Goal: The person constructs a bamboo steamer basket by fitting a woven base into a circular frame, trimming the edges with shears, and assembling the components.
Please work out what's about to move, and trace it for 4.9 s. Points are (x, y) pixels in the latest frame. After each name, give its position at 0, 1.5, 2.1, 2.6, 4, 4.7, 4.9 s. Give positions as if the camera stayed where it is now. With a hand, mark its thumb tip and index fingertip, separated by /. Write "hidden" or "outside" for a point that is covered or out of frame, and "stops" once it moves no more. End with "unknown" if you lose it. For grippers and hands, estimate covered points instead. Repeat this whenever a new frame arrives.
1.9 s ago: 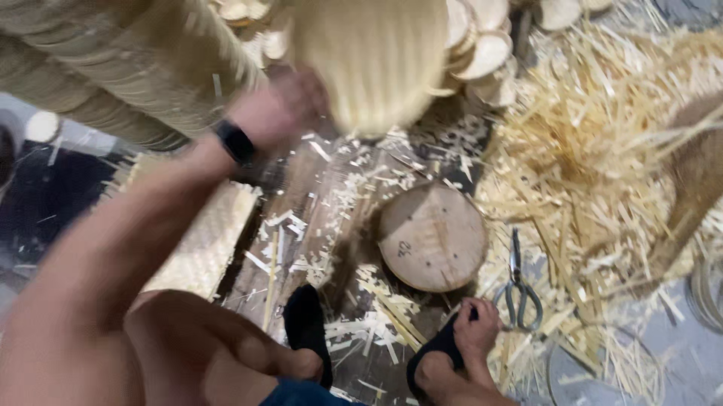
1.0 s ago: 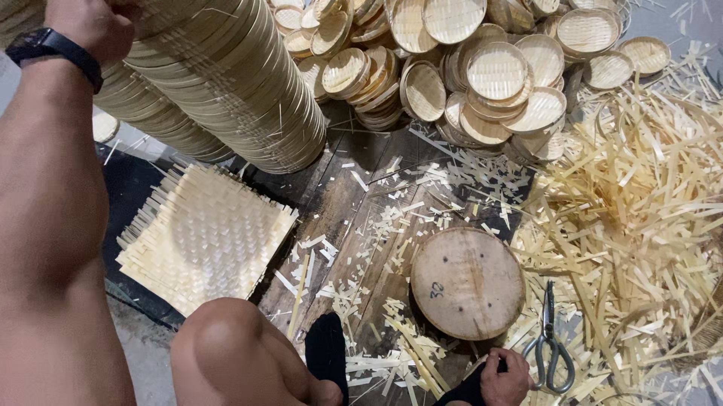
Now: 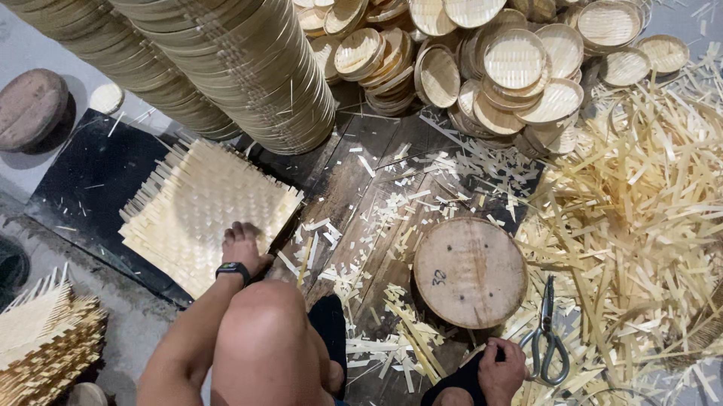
woven bamboo mat: (210, 214) (204, 210) (210, 194) (449, 240) (452, 255) (451, 283) (452, 269)
thin bamboo hoop: outside outside outside outside outside outside (618, 357)
left hand: (271, 257)/(254, 228) (257, 250)/(249, 230) (166, 203)/(177, 196) (411, 293)/(443, 282) (422, 302)/(455, 286) (440, 306)/(463, 282) (543, 309)/(555, 273)
right hand: (492, 343)/(493, 342) (488, 314)/(488, 327) (459, 316)/(449, 322) (527, 319)/(495, 304) (482, 308)/(483, 311) outside outside

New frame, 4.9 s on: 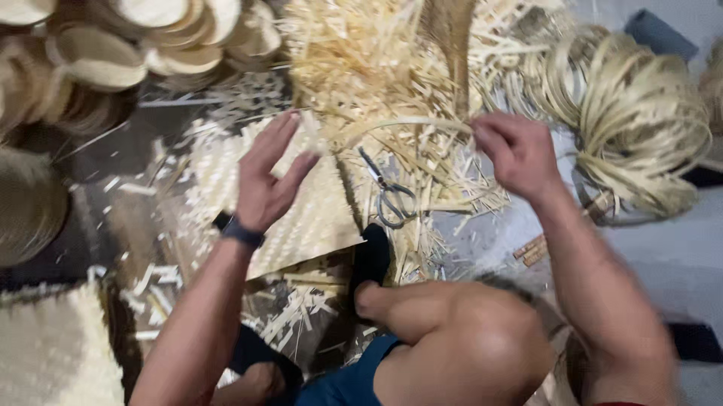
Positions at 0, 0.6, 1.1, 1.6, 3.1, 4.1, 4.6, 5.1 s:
woven bamboo mat: (288, 209) (288, 209) (288, 209) (288, 209) (288, 209) (280, 164) (273, 175) (274, 177)
thin bamboo hoop: (395, 141) (282, 182) (273, 168) (281, 189) (284, 186) (289, 180) (289, 186) (282, 186)
left hand: (307, 162)/(292, 127) (163, 147)/(175, 175) (164, 171)/(179, 164) (224, 208)/(217, 205) (229, 209)/(222, 208) (254, 132)/(254, 134) (257, 132)/(258, 133) (258, 128)/(258, 144)
right hand: (484, 132)/(476, 129) (321, 108)/(339, 134) (334, 125)/(325, 129) (326, 170)/(324, 154) (331, 168)/(335, 163) (276, 236)/(264, 208) (274, 155)/(275, 155) (281, 116)/(282, 119)

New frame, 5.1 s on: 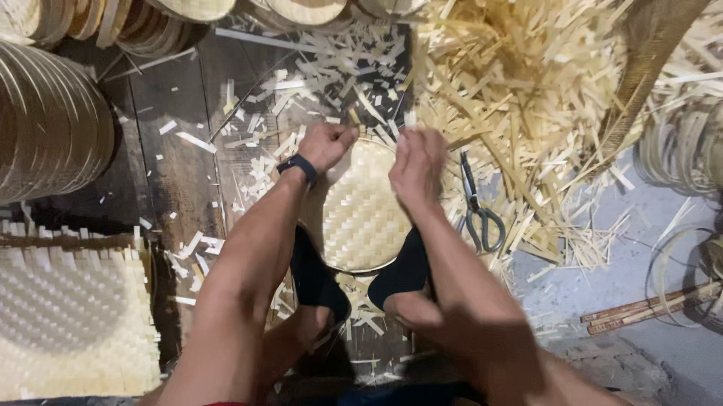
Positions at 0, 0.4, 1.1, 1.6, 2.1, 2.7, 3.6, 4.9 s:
woven bamboo mat: (361, 205) (364, 204) (360, 188) (359, 189) (364, 201) (362, 186) (364, 215) (374, 218)
thin bamboo hoop: (361, 204) (364, 204) (362, 191) (359, 192) (364, 201) (363, 197) (364, 218) (368, 222)
left hand: (358, 127)/(350, 143) (352, 124)/(347, 135) (306, 141)/(307, 158) (295, 153)/(293, 160) (251, 199)/(253, 201) (252, 193)/(273, 189) (374, 240)/(365, 228) (353, 182)/(334, 155)
right hand: (400, 133)/(397, 131) (404, 139)/(400, 160) (352, 220)/(372, 178) (324, 259)/(327, 238) (512, 258)/(527, 249) (445, 218)/(445, 208) (382, 216)/(375, 181) (467, 241)/(491, 228)

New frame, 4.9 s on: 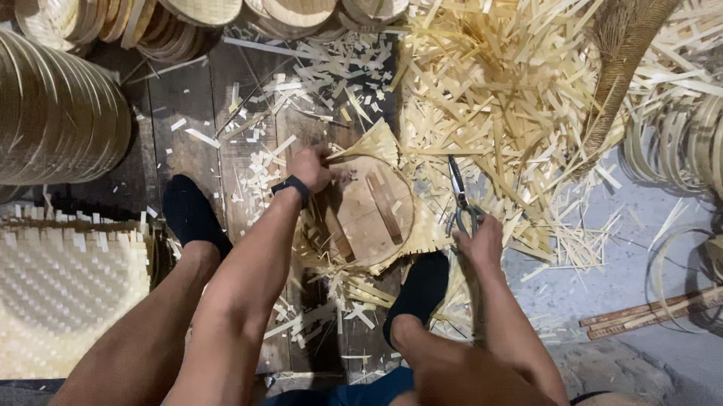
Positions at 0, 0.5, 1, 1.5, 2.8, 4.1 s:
woven bamboo mat: (367, 206) (369, 209) (361, 207) (364, 204) (360, 203) (352, 202)
metal shears: (462, 203) (469, 229) (432, 213) (426, 194) (426, 183) (438, 190)
left hand: (346, 172)/(329, 149) (351, 170)/(329, 153) (394, 225)/(375, 181) (392, 228)/(379, 181) (372, 232)/(396, 210) (398, 209)/(354, 173)
right hand: (458, 230)/(481, 218) (462, 251)/(479, 249) (436, 225)/(451, 223) (437, 213)/(453, 207) (439, 189)/(447, 181) (442, 196)/(456, 191)

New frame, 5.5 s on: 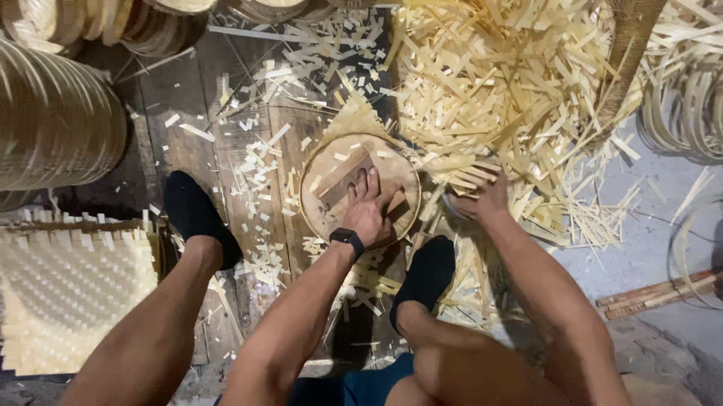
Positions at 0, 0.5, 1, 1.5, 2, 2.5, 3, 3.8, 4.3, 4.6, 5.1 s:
woven bamboo mat: (359, 189) (362, 193) (366, 196) (365, 199) (359, 200) (357, 201) (361, 202) (368, 216) (364, 207) (362, 210) (371, 185)
thin bamboo hoop: (360, 192) (362, 194) (366, 197) (365, 199) (359, 200) (357, 201) (361, 202) (368, 216) (364, 207) (362, 210) (371, 185)
round wooden mold: (360, 192) (362, 194) (366, 197) (365, 199) (359, 200) (357, 201) (361, 202) (368, 217) (364, 207) (362, 210) (371, 185)
metal shears: (441, 175) (433, 170) (425, 166) (421, 164) (417, 163) (418, 168) (510, 155) (498, 172) stops
left hand: (383, 218)/(398, 184) (381, 227)/(401, 200) (383, 235)/(395, 222) (381, 254)/(383, 241) (403, 195)/(355, 170) (400, 217)/(365, 175) (395, 224)/(377, 175) (383, 160)/(376, 156) (326, 167)/(316, 166) (318, 183)/(307, 181) (331, 215)/(332, 220)
right hand: (448, 194)/(458, 182) (448, 190)/(456, 174) (449, 192)/(456, 173) (448, 192)/(455, 176) (443, 184)/(451, 172) (435, 185)/(452, 163) (497, 169)/(523, 159) (419, 206)/(424, 211) (418, 218)/(420, 221) (414, 218)/(417, 222) (414, 221)/(410, 229)

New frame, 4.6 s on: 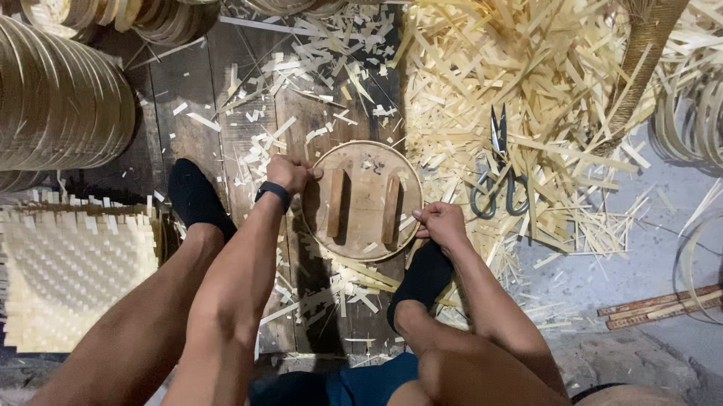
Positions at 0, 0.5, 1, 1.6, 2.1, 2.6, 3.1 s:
woven bamboo mat: (363, 201) (373, 176) (361, 164) (399, 142) (274, 126) (343, 160) (354, 171)
thin bamboo hoop: (363, 201) (373, 176) (361, 164) (399, 142) (274, 126) (343, 160) (354, 171)
round wooden mold: (363, 201) (373, 176) (361, 164) (397, 177) (394, 182) (406, 189) hidden
left hand: (320, 172)/(309, 169) (332, 204)/(332, 209) (318, 192)/(317, 174) (351, 168)/(358, 154) (170, 94)/(193, 103) (273, 110)/(283, 124) (355, 163)/(346, 153)
right hand: (415, 212)/(418, 216) (415, 214)/(410, 222) (420, 196)/(431, 181) (396, 199)/(392, 195) (417, 209)/(410, 180) (453, 206)/(416, 202) (430, 220)/(426, 212)

